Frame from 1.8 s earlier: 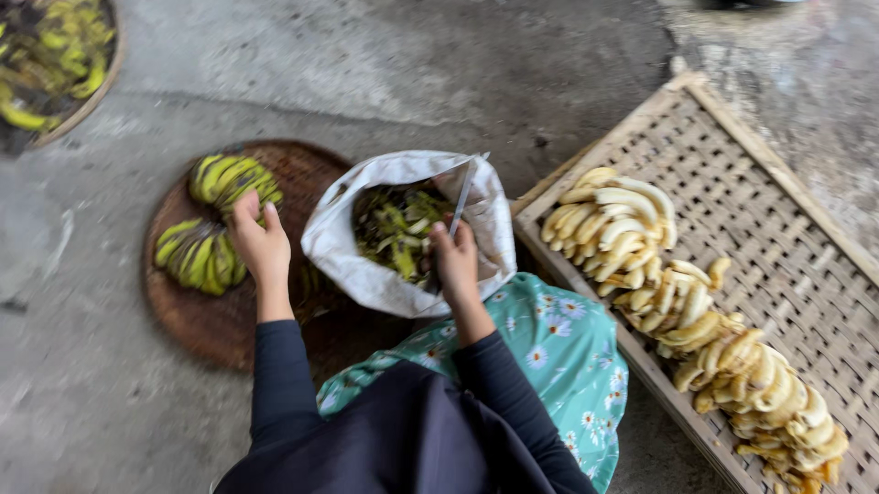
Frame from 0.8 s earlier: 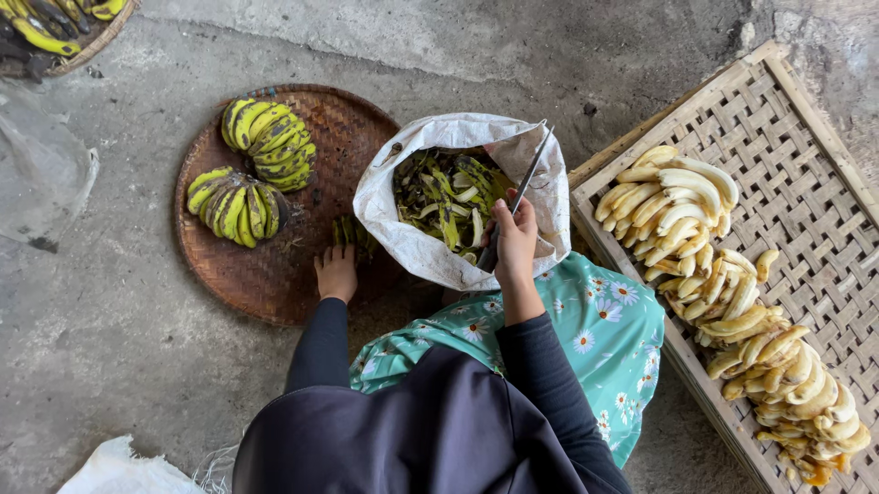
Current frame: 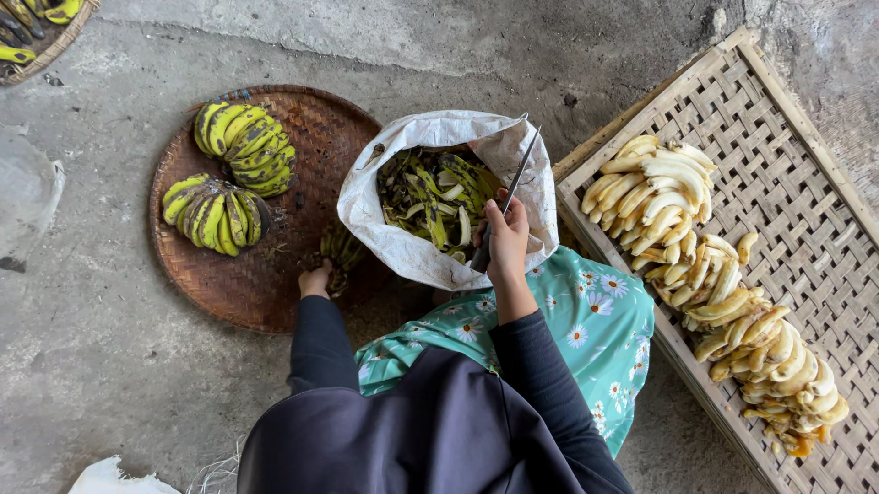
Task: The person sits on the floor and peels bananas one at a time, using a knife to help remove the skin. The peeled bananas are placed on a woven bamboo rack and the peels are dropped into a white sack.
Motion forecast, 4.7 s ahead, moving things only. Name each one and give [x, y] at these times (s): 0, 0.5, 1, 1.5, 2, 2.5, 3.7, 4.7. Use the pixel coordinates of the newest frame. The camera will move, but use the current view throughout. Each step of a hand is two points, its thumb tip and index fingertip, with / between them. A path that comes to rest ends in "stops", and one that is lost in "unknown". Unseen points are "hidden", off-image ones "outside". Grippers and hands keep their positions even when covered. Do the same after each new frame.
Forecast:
kitchen knife: [508, 198] [510, 196] [516, 191] [513, 193] [502, 197] [478, 195] [485, 186] [486, 183]
cut banana bunch stalk: [335, 263] [294, 268] [394, 195] [423, 183] stops
single small banana: hidden hidden hidden hidden hidden [301, 196] hidden [419, 156]
left hand: [334, 250]/[318, 267] [297, 238]/[295, 244] [382, 189]/[339, 136] [350, 239]/[337, 206] [355, 233]/[342, 214] [285, 180]/[265, 167] [449, 190]/[470, 170] [400, 156]/[381, 135]
right hand: [491, 204]/[500, 191] [492, 200]/[499, 189] [501, 195]/[506, 185] [496, 200]/[503, 186] [487, 204]/[493, 190] [476, 202]/[481, 174] [492, 195]/[474, 185] [459, 196]/[460, 181]

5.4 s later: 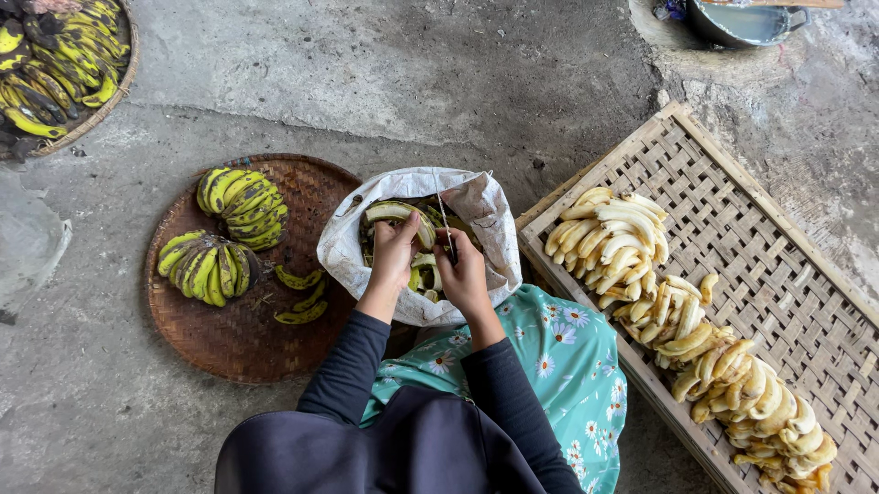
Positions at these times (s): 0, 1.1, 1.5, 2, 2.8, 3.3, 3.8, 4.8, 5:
kitchen knife: [448, 236] [477, 227] [478, 226] [490, 223] [498, 215] [411, 249] [410, 249] hidden hidden
single small banana: [404, 214] [444, 249] [437, 250] [438, 249] [395, 242] [378, 208] [377, 207] [415, 234] [416, 236]
left hand: [414, 213]/[416, 219] [434, 243]/[439, 240] [416, 219]/[450, 234] [418, 246]/[423, 221] [380, 206]/[394, 199] [344, 183]/[356, 167] [342, 182]/[359, 168] [396, 203]/[411, 199] [400, 212]/[414, 202]
right hand: [437, 246]/[441, 231] [464, 237]/[451, 241] [459, 238]/[452, 237] [466, 234]/[463, 231] [479, 227]/[478, 214] [419, 264]/[413, 230] [421, 263]/[410, 235] [425, 253]/[420, 224] [425, 249]/[419, 221]

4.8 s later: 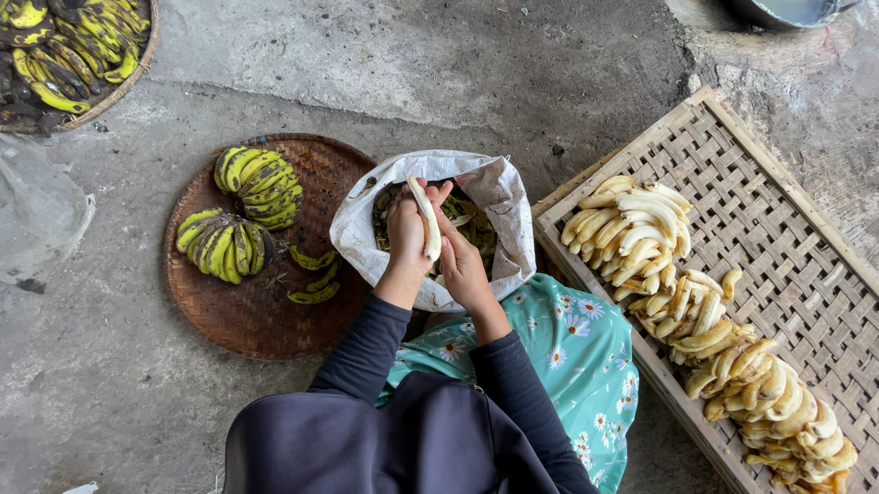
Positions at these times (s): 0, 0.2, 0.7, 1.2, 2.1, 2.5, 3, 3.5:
kitchen knife: hidden hidden [463, 197] [454, 203] [484, 219] [496, 225] [487, 224] [421, 222]
single small banana: [429, 218] [430, 221] [413, 218] [653, 200] stops
single small banana: [315, 295] [315, 295] [315, 295] [315, 295] [315, 295] [314, 295] [324, 303] [271, 210]
left hand: [410, 186]/[425, 183] [414, 196]/[429, 185] [426, 198]/[426, 186] [660, 224]/[667, 223] [260, 262]/[237, 263] [325, 293]/[315, 280] [325, 308]/[311, 295] [291, 206]/[270, 201]
right hand: [439, 238]/[435, 208] [439, 234]/[433, 206] [464, 229]/[488, 197] [452, 219]/[476, 195] [480, 227]/[487, 214] [493, 231]/[497, 220] [484, 234]/[489, 222] [428, 249]/[440, 212]

